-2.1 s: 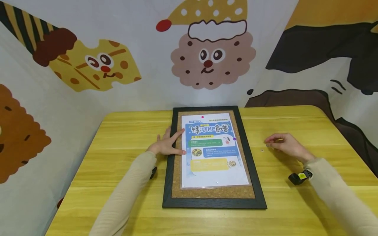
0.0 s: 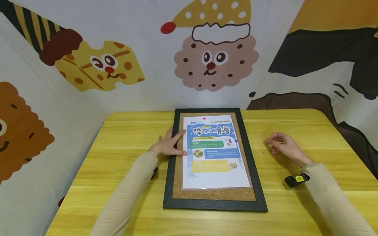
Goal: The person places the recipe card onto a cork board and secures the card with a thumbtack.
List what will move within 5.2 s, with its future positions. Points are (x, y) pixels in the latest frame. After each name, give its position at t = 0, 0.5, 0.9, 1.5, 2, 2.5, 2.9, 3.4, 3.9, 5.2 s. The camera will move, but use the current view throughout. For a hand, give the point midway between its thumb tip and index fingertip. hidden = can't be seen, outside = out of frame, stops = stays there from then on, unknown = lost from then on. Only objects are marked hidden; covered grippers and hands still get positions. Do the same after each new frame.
blue thumbtack: (268, 145) (261, 145) (256, 144) (246, 144) (236, 144) (227, 144) (222, 147) (218, 148) (211, 148) (191, 145)
right hand: (271, 141) (263, 143) (256, 142) (247, 143) (236, 144) (227, 144) (222, 148) (217, 147) (211, 148) (190, 147)

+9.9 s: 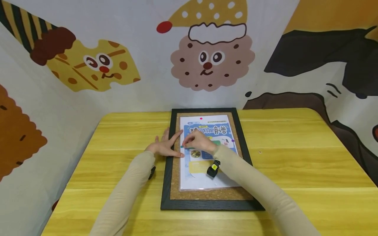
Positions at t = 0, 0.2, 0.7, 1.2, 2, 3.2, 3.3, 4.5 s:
right hand: (184, 147) (185, 148) (192, 152) (201, 155) (220, 156) (254, 147) (254, 147) (262, 152)

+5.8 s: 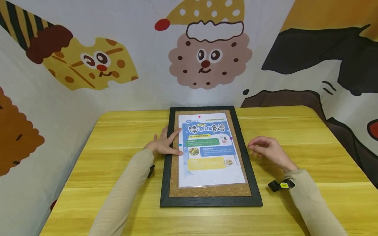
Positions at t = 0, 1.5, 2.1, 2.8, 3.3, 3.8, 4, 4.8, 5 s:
white thumbtack: (250, 149) (225, 160) (218, 169) (215, 178) stops
right hand: (251, 147) (225, 162) (218, 171) (213, 182) (214, 182) stops

